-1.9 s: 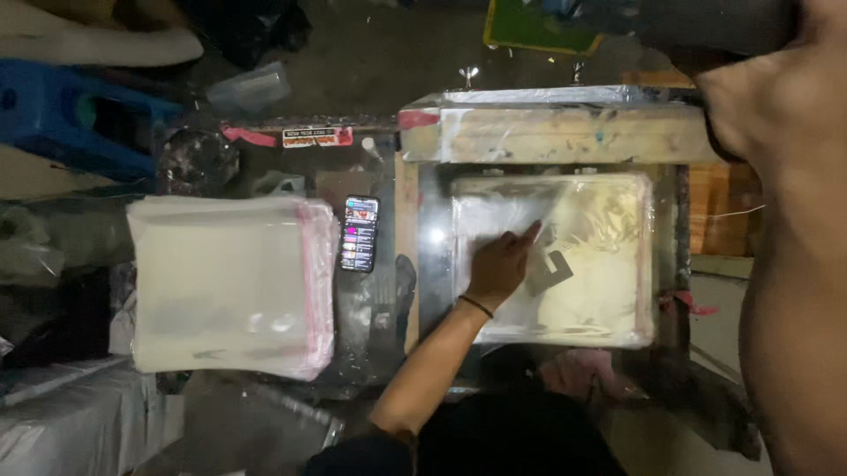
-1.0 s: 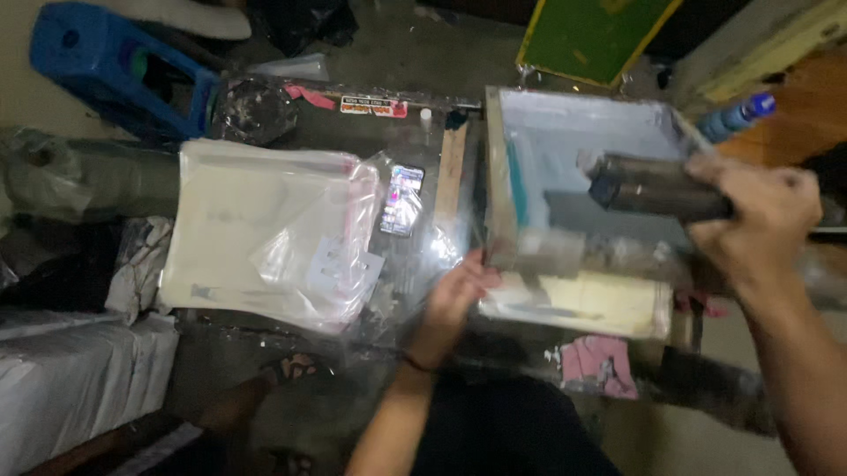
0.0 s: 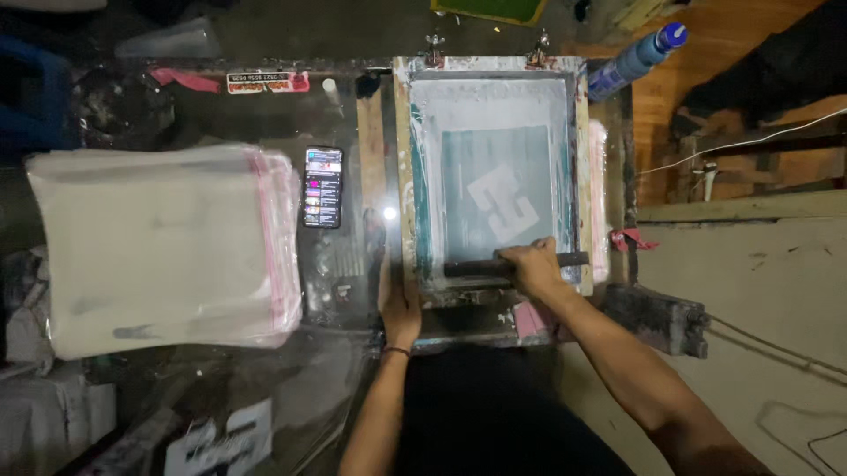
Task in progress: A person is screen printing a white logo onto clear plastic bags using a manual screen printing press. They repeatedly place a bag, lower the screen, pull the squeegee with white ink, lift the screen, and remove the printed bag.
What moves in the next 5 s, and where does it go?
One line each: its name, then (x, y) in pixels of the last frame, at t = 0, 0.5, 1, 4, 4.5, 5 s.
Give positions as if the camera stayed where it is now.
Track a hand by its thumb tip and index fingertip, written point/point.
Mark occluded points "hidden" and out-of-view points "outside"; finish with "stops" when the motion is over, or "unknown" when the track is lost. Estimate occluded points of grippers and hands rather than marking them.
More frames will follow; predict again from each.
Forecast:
black squeegee: (516, 264) (517, 157) (529, 243) outside (603, 108) (506, 120)
wooden screen printing frame: (495, 182) (502, 179) (509, 183) (538, 75) (522, 160) (494, 173)
left hand: (404, 276)/(387, 249) (414, 287)/(416, 297) (400, 285)/(401, 280) (135, 353)/(111, 359) (395, 250)/(416, 254) (400, 269)/(398, 291)
right hand: (504, 268)/(502, 261) (506, 167)/(504, 155) (527, 248)/(519, 232) (686, 11)/outside (597, 125)/(586, 89) (486, 130)/(487, 116)

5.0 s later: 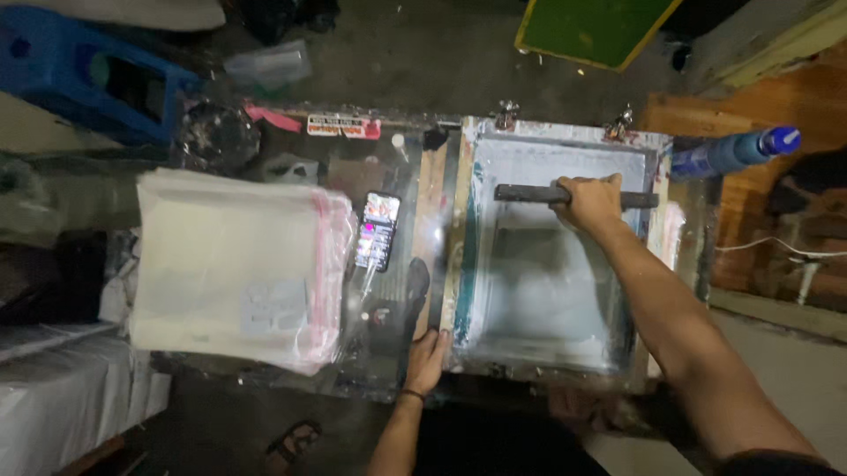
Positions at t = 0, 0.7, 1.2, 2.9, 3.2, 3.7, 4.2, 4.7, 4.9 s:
black squeegee: (577, 197) (557, 325) (571, 228) (841, 112) (810, 172) (665, 280) (586, 186) (558, 342) (560, 333)
wooden screen printing frame: (556, 251) (545, 248) (552, 246) (621, 167) (618, 210) (584, 266) (555, 248) stops
clear plastic bag with logo: hidden hidden hidden (519, 291) (386, 303) (292, 274) (292, 274) (292, 274) hidden
left hand: (444, 332)/(439, 352) (441, 331)/(440, 346) (438, 333)/(436, 327) (433, 267)/(438, 251) (305, 334)/(305, 320) (429, 348)/(443, 329) (447, 336)/(450, 350) (446, 339)/(445, 347) (443, 331)/(446, 343)
right hand: (553, 204)/(557, 188) (541, 337)/(539, 315) (555, 239)/(555, 221) outside (815, 196)/(838, 170) (664, 278)/(661, 260) (564, 196)/(570, 186) (548, 343)/(537, 329) (554, 333)/(547, 327)

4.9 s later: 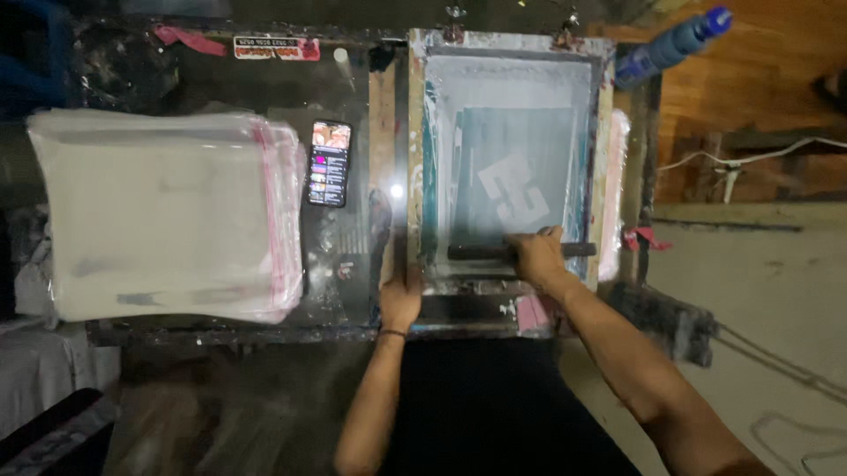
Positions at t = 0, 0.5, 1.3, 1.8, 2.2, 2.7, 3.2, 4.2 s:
black squeegee: (523, 250) (531, 140) (726, 32) (717, 44) (710, 53) (703, 63) (538, 119) (518, 212)
wooden screen printing frame: (508, 161) (518, 153) (633, 85) (603, 91) (582, 96) (559, 101) (514, 165) (504, 161)
clear plastic bag with logo: hidden hidden (565, 222) (556, 150) (379, 218) (219, 249) (229, 230) (229, 230)
left hand: (410, 259)/(414, 273) (414, 269)/(414, 277) (449, 162)/(441, 154) (502, 147)/(499, 181) (293, 227)/(290, 216) (162, 297)/(114, 324) (415, 262)/(410, 280) (403, 262)/(406, 279)
right hand: (518, 251)/(511, 246) (520, 157)/(514, 137) (725, 34)/outside unknown

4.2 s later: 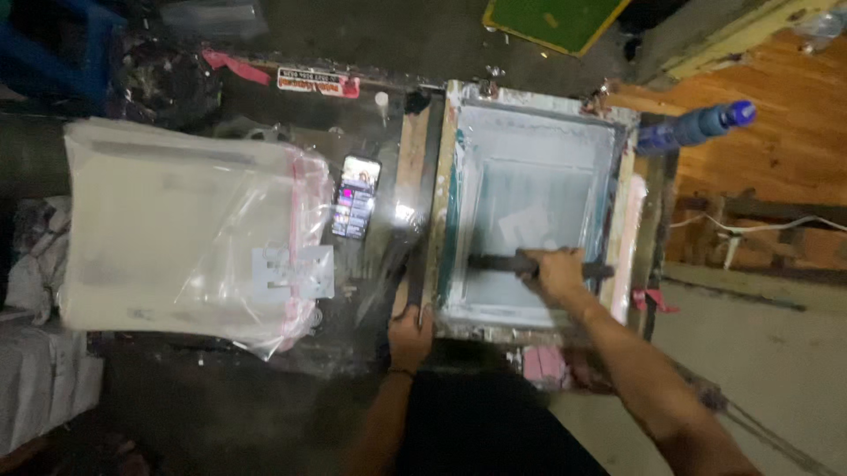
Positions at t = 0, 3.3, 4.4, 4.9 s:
wooden screen printing frame: (532, 218) (588, 155) hidden hidden
clear plastic bag with logo: hidden (542, 262) (543, 235) (487, 216)
left hand: (424, 306)/(424, 322) (413, 291)/(416, 286) (469, 183)/(475, 158) (389, 206)/(400, 194)
right hand: (525, 277)/(524, 258) (792, 126)/(765, 133) unknown

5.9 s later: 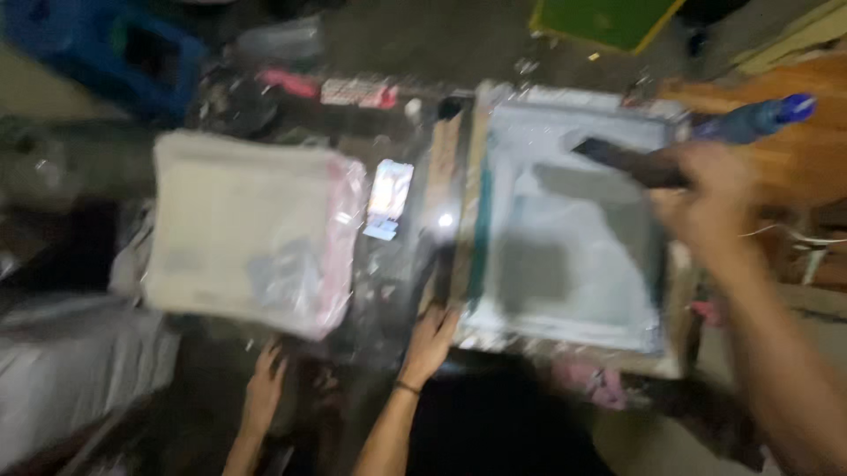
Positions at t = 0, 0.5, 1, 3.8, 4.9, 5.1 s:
black squeegee: (658, 165) (582, 127) (555, 301) hidden (574, 194) (553, 298)
wooden screen printing frame: (576, 227) (565, 213) (559, 227) hidden (551, 212) (548, 212)
clear plastic bag with logo: hidden hidden hidden (289, 236) (261, 236) (261, 236)
left hand: (455, 310)/(448, 323) (454, 295)/(450, 306) (450, 299)/(448, 295) (206, 305)/(197, 310) (455, 291)/(459, 297) (447, 293)/(449, 300)
right hand: (640, 191)/(661, 165) (571, 132)/(568, 122) (549, 308)/(539, 288) unknown

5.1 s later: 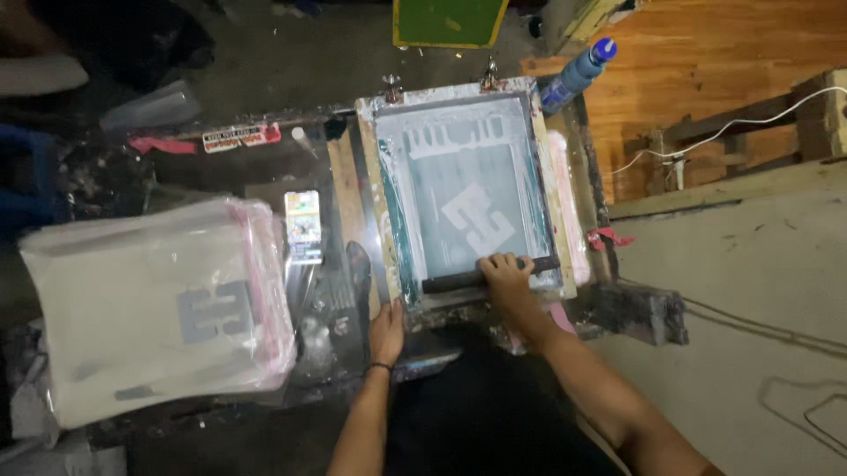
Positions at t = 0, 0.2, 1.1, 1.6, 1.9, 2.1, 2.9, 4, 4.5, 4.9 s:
black squeegee: (491, 274) (495, 273) (493, 234) (571, 62) outside outside hidden (553, 27) (491, 157) (471, 136)
wooden screen printing frame: (463, 198) (462, 191) (473, 198) (505, 125) (484, 80) (476, 64) (464, 42) (516, 126) hidden hidden
clear plastic bag with logo: hidden hidden hidden (496, 243) (495, 229) (494, 221) (451, 217) hidden (290, 212) (290, 212)
left hand: (395, 301)/(400, 308) (396, 297)/(398, 314) (381, 285)/(374, 274) (413, 208)/(411, 201) (408, 203)/(407, 183) (415, 201)/(421, 180) (378, 229)/(363, 209) unknown
right hand: (487, 270)/(485, 264) (490, 277)/(486, 268) (489, 246)/(485, 230) (576, 71)/(599, 52) unknown

